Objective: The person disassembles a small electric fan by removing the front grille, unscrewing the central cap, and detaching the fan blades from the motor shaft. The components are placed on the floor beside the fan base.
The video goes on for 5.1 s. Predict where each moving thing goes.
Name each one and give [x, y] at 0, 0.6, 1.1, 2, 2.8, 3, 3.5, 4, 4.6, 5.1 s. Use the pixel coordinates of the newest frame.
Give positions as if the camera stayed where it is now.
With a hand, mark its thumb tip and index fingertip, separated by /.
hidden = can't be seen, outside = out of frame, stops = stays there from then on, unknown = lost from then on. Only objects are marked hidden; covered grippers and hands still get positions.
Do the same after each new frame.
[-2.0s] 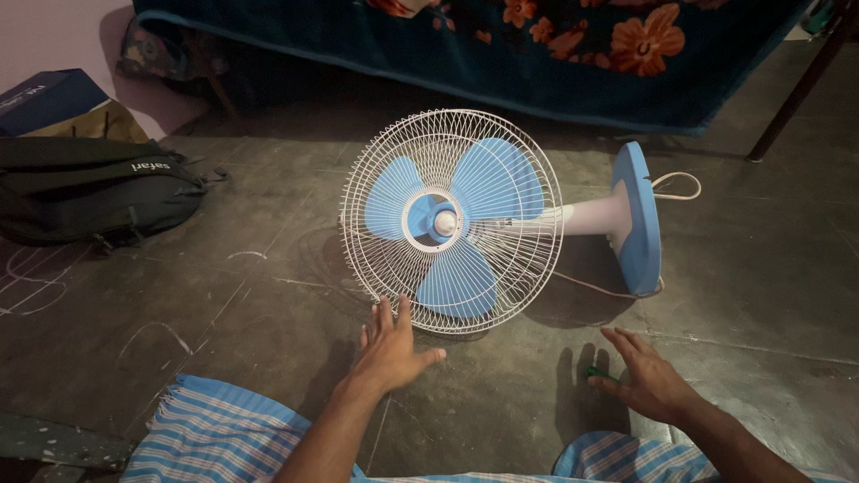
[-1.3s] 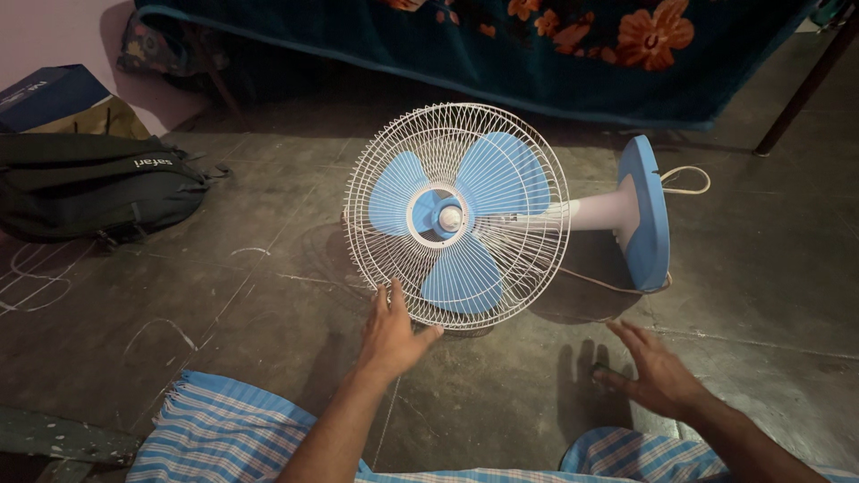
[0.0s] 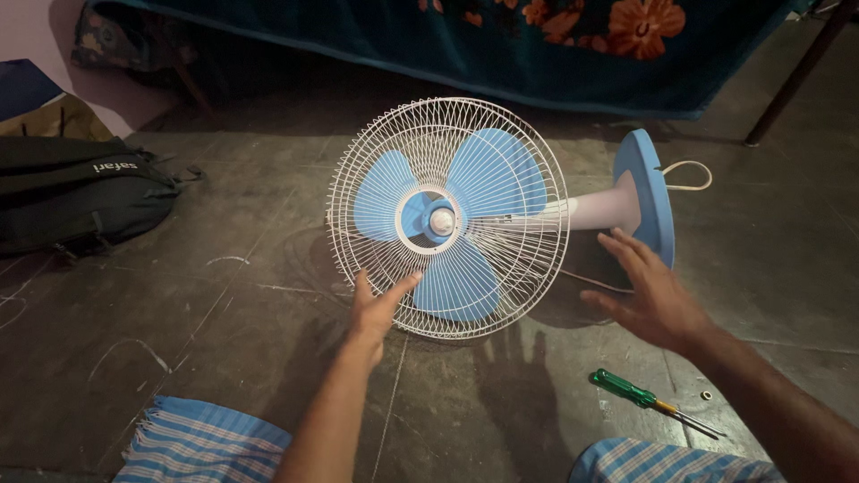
white wire front grille: [447, 217] [449, 220] [452, 215] [452, 213] [444, 201] [451, 204] [452, 213] [455, 212] [465, 243] [499, 262]
blue and white table fan body: [533, 215] [532, 219] [536, 217] [535, 219] [534, 218] [534, 217] [531, 218] [534, 220] [545, 234] [574, 249]
blue three-blade propeller: [440, 221] [442, 224] [446, 220] [446, 221] [447, 219] [445, 218] [440, 222] [441, 222] [453, 251] [491, 268]
white central blade cap: [443, 221] [445, 224] [449, 220] [448, 221] [448, 219] [447, 218] [441, 222] [443, 222] [453, 252] [492, 268]
left hand: [420, 281]/[357, 274] [427, 290]/[363, 279] [408, 279]/[374, 287] [404, 271]/[377, 288] [392, 260]/[382, 275] [398, 271]/[359, 290] [405, 269]/[370, 275] [373, 269]/[371, 279] [392, 303]/[386, 310] [441, 327]/[410, 343]
right hand: [588, 302]/[605, 238] [526, 230]/[555, 164] [485, 197]/[525, 136] [512, 209]/[562, 132] [516, 201]/[568, 158] [518, 199]/[566, 154] [512, 210]/[578, 142] [522, 204]/[565, 167] [536, 218]/[557, 176] [579, 238]/[608, 189]

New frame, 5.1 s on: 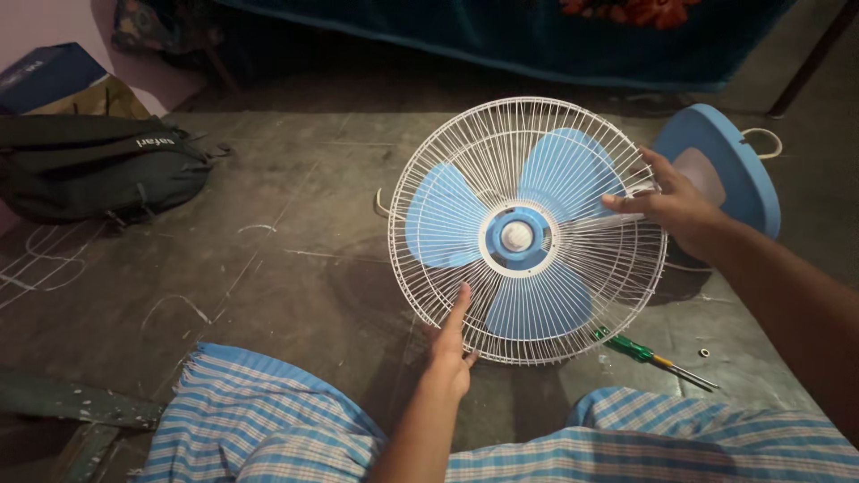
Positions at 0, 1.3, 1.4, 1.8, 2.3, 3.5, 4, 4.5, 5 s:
white wire front grille: [525, 231] [518, 231] [518, 232] [514, 234] [468, 227] [229, 298] [261, 308] [292, 304] [298, 302]
left hand: [468, 291]/[435, 310] [455, 280]/[437, 291] [455, 280]/[438, 286] [451, 281]/[434, 289] [383, 263]/[360, 271] [154, 312]/[137, 326] [201, 322]/[168, 322] [241, 336]/[225, 324] [288, 315]/[221, 300]
right hand: [609, 205]/[639, 156] [587, 196]/[639, 152] [587, 195]/[642, 152] [587, 193]/[640, 149] [549, 205]/[594, 159] [331, 335]/[351, 241] [359, 315]/[373, 274] [370, 326]/[392, 282] [381, 377]/[391, 308]

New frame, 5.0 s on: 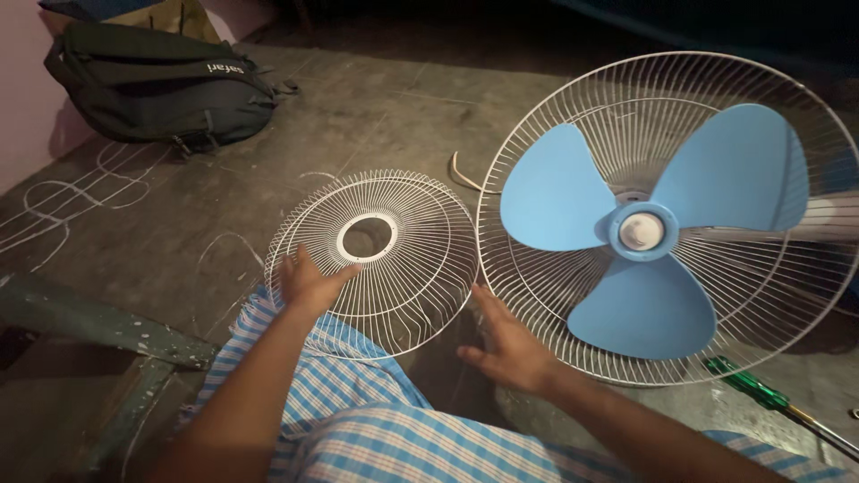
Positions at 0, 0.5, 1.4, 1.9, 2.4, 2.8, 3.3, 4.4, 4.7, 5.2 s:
blue and white table fan body: [718, 224] [718, 224] [718, 224] [718, 224] [718, 224] [718, 224] [722, 232] [762, 254] stops
blue three-blade propeller: [640, 231] [640, 231] [640, 231] [625, 230] [617, 232] [614, 230] [623, 247] [661, 267] [652, 273] [651, 279]
white central blade cap: [640, 231] [640, 231] [640, 231] [640, 231] [640, 231] [640, 231] [640, 231] [659, 267] [654, 279] [646, 282]
left hand: [360, 269]/[296, 243] [498, 230]/[427, 182] [563, 278]/[489, 223] [577, 267]/[506, 242] [579, 286]/[518, 243] [567, 284]/[507, 235] [582, 274]/[518, 232] [559, 247]/[541, 239] stops
right hand: [459, 352]/[475, 280] [590, 351]/[597, 260] [656, 333]/[685, 265] [645, 308]/[647, 297] [624, 292]/[607, 285] [616, 300]/[608, 289] [627, 329]/[629, 313] [624, 254]/[652, 250] [628, 274]/[663, 271] [636, 291]/[653, 288]

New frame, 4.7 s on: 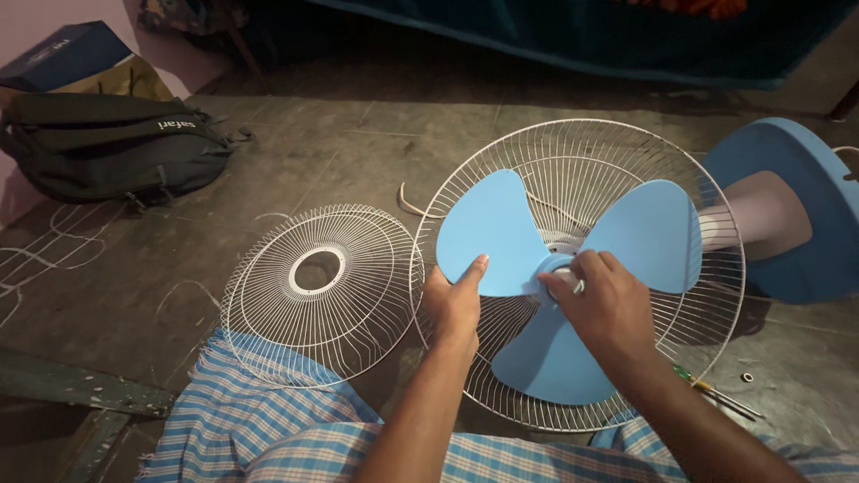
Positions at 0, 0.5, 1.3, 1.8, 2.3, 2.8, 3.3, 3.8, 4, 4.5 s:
left hand: [484, 259]/[471, 254] [484, 260]/[472, 255] [488, 262]/[477, 258] [487, 263]/[479, 258] [484, 268]/[477, 268] [461, 251]/[458, 259] [458, 264]/[459, 273] [458, 295]/[454, 306] [476, 321]/[459, 342] [534, 327]/[487, 298]
right hand: [544, 278]/[573, 273] [555, 293]/[569, 288] [572, 297]/[580, 284] [565, 293]/[589, 279] [560, 277]/[589, 303] [569, 303]/[583, 284] [578, 298]/[576, 282] [568, 297]/[573, 282] stops

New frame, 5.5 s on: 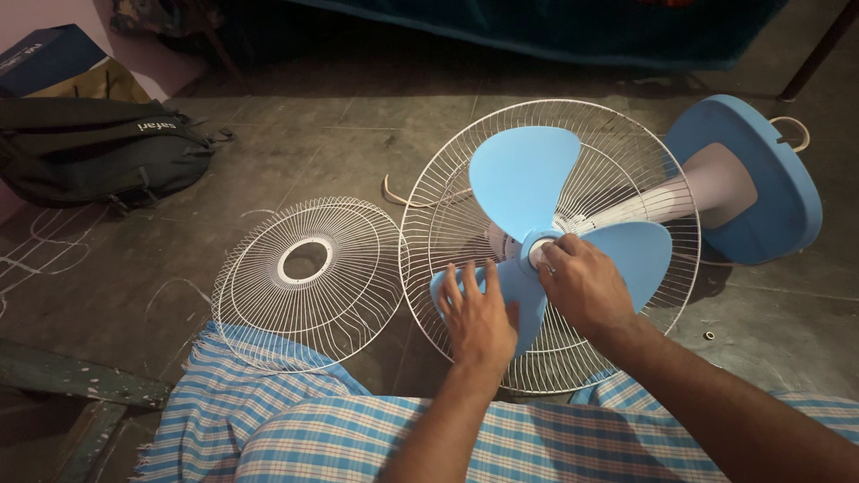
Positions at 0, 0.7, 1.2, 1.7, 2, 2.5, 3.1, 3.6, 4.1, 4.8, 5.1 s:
left hand: [513, 305]/[486, 261] [558, 343]/[539, 302] [521, 268]/[527, 238] [557, 263]/[549, 245] [553, 267]/[548, 244] [544, 261]/[548, 242] [544, 272]/[524, 202] [510, 281]/[516, 214] [509, 298]/[501, 238] [533, 323]/[516, 287] [531, 320]/[509, 266]
right hand: [542, 267]/[544, 254] [543, 267]/[545, 253] [545, 271]/[545, 254] [564, 237]/[585, 201] [566, 202]/[596, 184] [532, 201]/[579, 174] [548, 265]/[544, 247] stops

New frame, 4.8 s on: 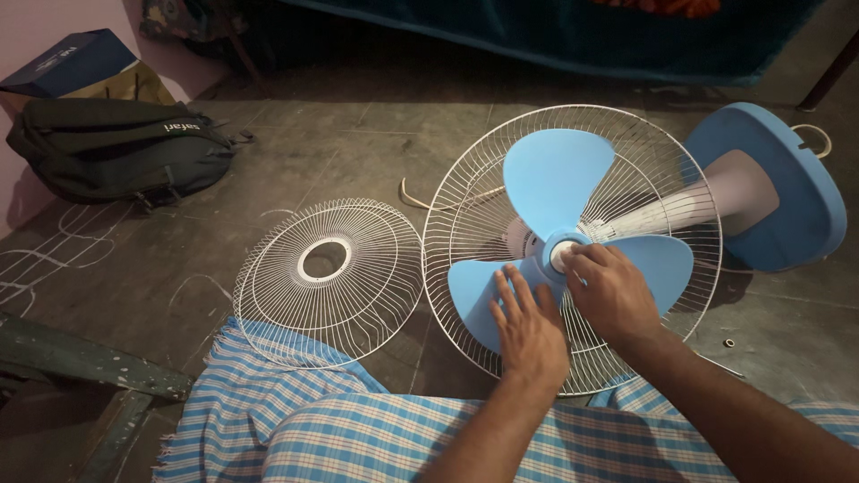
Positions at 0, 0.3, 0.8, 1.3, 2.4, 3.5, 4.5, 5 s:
left hand: [549, 325]/[533, 289] [548, 322]/[527, 269] [587, 334]/[546, 300] [532, 286]/[525, 224] [563, 321]/[517, 257] [557, 294]/[515, 247] [547, 303]/[529, 243] [563, 314]/[529, 253]
right hand: [569, 271]/[565, 255] [567, 271]/[566, 256] [562, 268]/[568, 253] [563, 267]/[568, 256] [564, 250]/[586, 260] [561, 267]/[582, 243] [563, 262]/[589, 241] [558, 255]/[584, 273]

